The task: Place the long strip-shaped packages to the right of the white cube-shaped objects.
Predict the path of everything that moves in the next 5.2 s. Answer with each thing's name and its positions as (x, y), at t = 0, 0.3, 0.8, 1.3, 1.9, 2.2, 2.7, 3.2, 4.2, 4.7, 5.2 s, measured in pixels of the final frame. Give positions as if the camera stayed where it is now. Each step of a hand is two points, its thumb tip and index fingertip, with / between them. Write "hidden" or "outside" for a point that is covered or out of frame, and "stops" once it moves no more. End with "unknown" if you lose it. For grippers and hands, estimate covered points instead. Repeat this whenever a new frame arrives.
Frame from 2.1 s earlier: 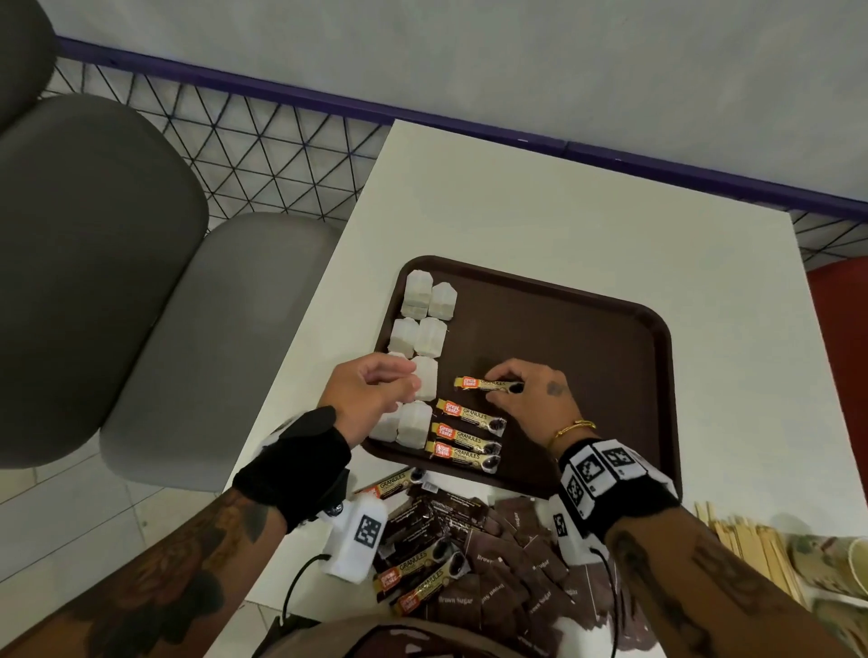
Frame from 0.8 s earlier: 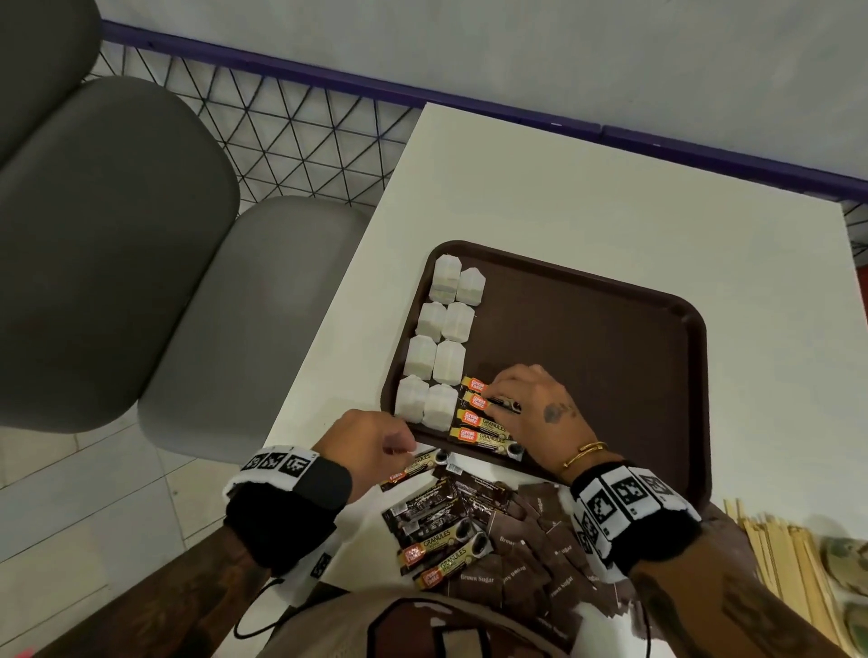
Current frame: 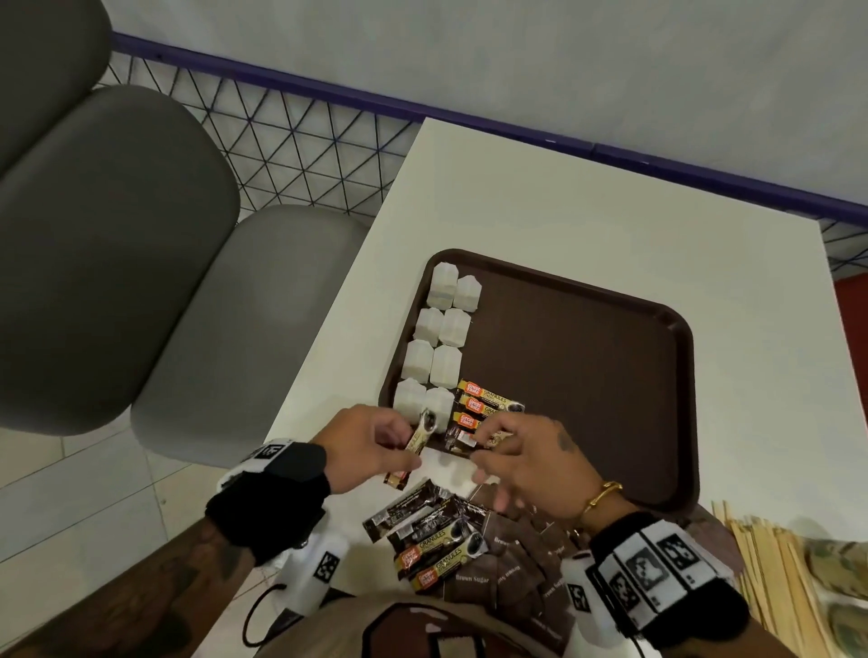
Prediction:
yellow and black coffee stick: (477, 442) (489, 430) (491, 427) (491, 400) (492, 404) (514, 371) (499, 374) (495, 382) stops
yellow and black coffee stick: (412, 448) (447, 389) (455, 375) (459, 388) (440, 386) (422, 373) (416, 365) (448, 374) (482, 365) (501, 361) (492, 359)
left hand: (421, 465)/(412, 452) (461, 398)/(456, 387) (478, 391)/(464, 379) (481, 410)/(471, 394) (461, 397)/(455, 387) (440, 383)/(436, 376) (430, 393)/(426, 373) (454, 407)/(457, 382) (450, 369)/(444, 353) (372, 403)/(367, 395) (359, 407)/(360, 400)
right hand: (475, 455)/(475, 449) (486, 442)/(493, 432) (497, 420)/(488, 413) (505, 391)/(518, 374) (496, 419)/(491, 395) (518, 378)/(517, 362) (499, 376)/(492, 369) (486, 349)/(484, 340) (486, 382)/(483, 367) (502, 366)/(501, 360) (496, 362)/(487, 358)

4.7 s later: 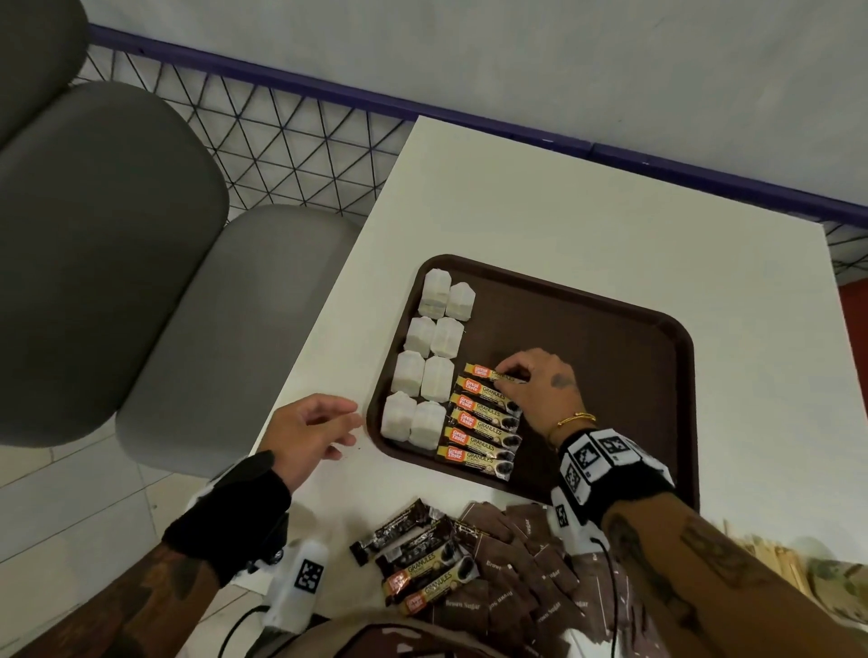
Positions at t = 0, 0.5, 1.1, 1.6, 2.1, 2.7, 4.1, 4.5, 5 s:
yellow and black coffee stick: (414, 544) (414, 544) (414, 548) (432, 522) (452, 461) (492, 393) (485, 356) stops
yellow and black coffee stick: (391, 530) (391, 530) (383, 545) (375, 512) (380, 443) (405, 397) (460, 388) (455, 376) (459, 354)
left hand: (359, 419)/(355, 411) (346, 423)/(346, 416) (401, 533)/(396, 510) (384, 509)/(376, 497) (427, 448)/(433, 453) (431, 383)/(439, 393) (424, 395)/(430, 390) (430, 387)/(426, 368) (453, 384)/(448, 375)
right hand: (496, 378)/(495, 372) (489, 374)/(480, 369) (437, 531)/(429, 505) (453, 505)/(451, 503) (495, 456)/(467, 439) (492, 396)/(492, 386) (456, 375)/(443, 383) (476, 376)/(458, 364) (464, 367)/(461, 357)

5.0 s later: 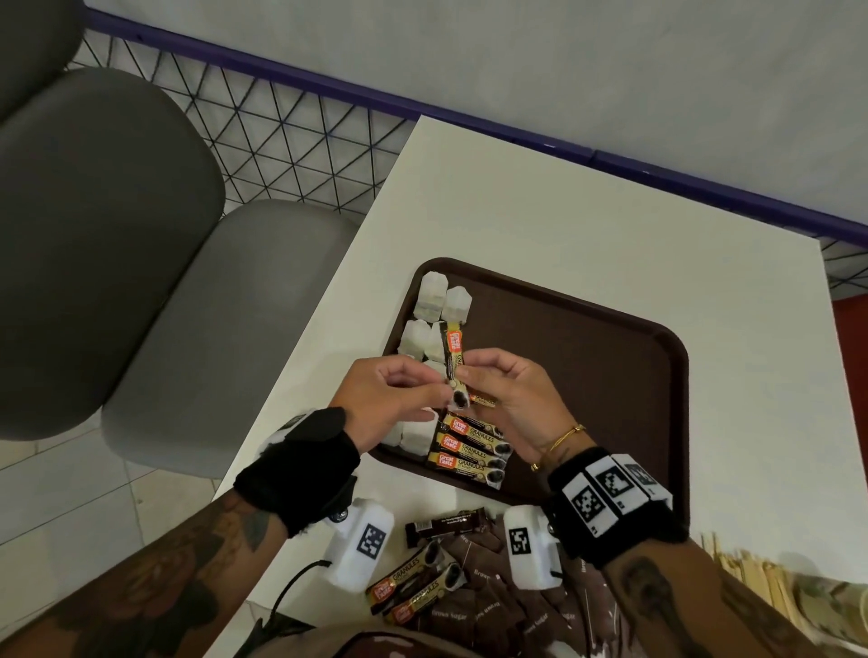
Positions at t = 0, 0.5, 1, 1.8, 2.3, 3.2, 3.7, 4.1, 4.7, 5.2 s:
yellow and black coffee stick: (454, 364) (452, 383) (488, 344) hidden hidden (486, 349) stops
yellow and black coffee stick: (446, 525) (446, 525) (446, 525) (446, 525) (447, 507) (467, 460) (479, 419) (496, 393) (486, 367) (497, 333)
yellow and black coffee stick: (403, 574) (403, 574) (403, 574) (403, 574) (406, 546) (413, 454) (415, 466) (422, 442) (430, 373) (408, 361)
left hand: (447, 391)/(442, 382) (424, 368)/(425, 369) (302, 413)/(306, 417) (410, 534)/(402, 525) (399, 561)/(394, 547) (464, 420)/(460, 428) (482, 428)/(468, 435) (461, 409)/(458, 413) (445, 353)/(451, 357) (408, 355)/(418, 340)
right hand: (458, 375)/(456, 364) (459, 390)/(457, 373) (493, 346)/(491, 338) (441, 498)/(434, 486) (447, 517)/(449, 508) (480, 440)/(459, 440) (473, 426)/(479, 410) (485, 400)/(503, 392) (486, 381)/(486, 366) (500, 335)/(498, 330)

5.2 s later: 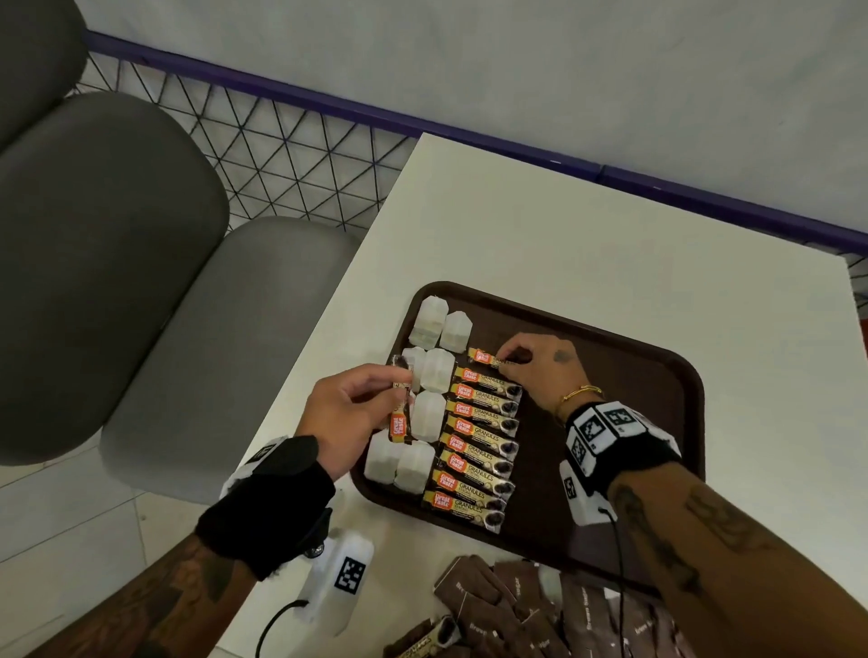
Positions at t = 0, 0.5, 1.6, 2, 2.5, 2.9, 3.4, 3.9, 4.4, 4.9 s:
yellow and black coffee stick: (399, 400) (420, 393) (471, 371) (496, 343) (495, 350) stops
yellow and black coffee stick: (429, 640) (429, 640) (429, 640) (429, 640) (429, 640) (433, 633) (444, 523) (478, 468) (490, 388) hidden
left hand: (400, 391)/(410, 376) (420, 397)/(408, 333) (427, 380)/(421, 366) (260, 464)/(265, 461) (356, 542)/(357, 528) outside/(400, 629) (420, 555)/(432, 525) (433, 471)/(447, 454) (370, 447)/(373, 435) unknown
right hand: (501, 365)/(499, 359) (496, 363)/(489, 359) (473, 381)/(468, 366) (499, 345)/(496, 340) (483, 380)/(480, 372) (433, 655)/(441, 633) (470, 539)/(473, 533) (486, 500)/(483, 466) (484, 402)/(481, 386) unknown

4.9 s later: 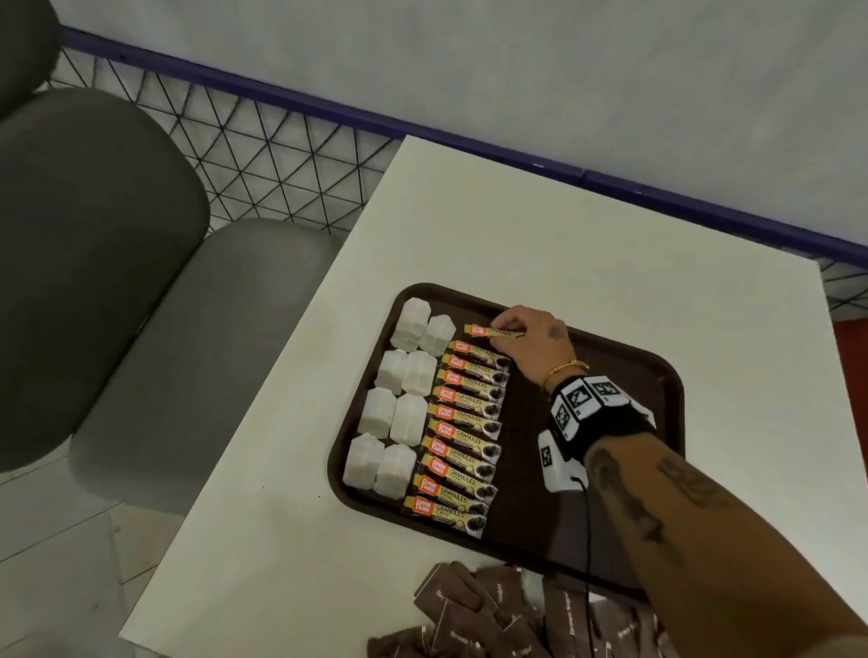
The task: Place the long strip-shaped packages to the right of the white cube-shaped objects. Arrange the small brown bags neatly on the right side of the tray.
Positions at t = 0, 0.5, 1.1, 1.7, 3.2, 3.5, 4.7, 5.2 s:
brown sugar packet: hidden hidden (446, 586) (446, 586) (439, 594) (435, 560) (448, 523) (434, 555)
brown sugar packet: hidden hidden hidden hidden hidden outside (469, 550) hidden

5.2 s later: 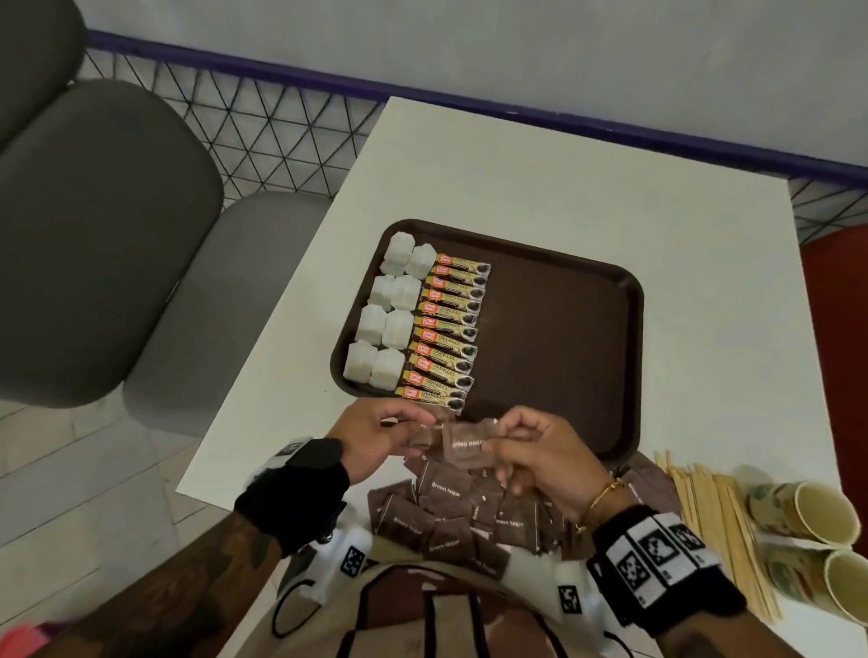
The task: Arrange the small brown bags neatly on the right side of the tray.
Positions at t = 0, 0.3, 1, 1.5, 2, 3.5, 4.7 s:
brown sugar packet: (423, 434) (435, 427) (398, 420) (389, 414) (421, 425) (421, 400) (424, 399)
brown sugar packet: (469, 444) (454, 427) (399, 422) (390, 416) hidden hidden hidden
brown sugar packet: hidden hidden (427, 461) (427, 449) (452, 431) (450, 421) (490, 402)
left hand: (419, 424)/(433, 424) (439, 421)/(440, 420) (388, 422)/(371, 404) (377, 417)/(385, 382) (432, 392)/(450, 398) (448, 399)/(437, 388) (441, 394)/(438, 376)
right hand: (482, 449)/(497, 442) (460, 429)/(475, 432) (418, 474)/(431, 434) (425, 462)/(435, 448) (441, 428)/(438, 413) (459, 416)/(465, 415) (500, 368)/(505, 372)

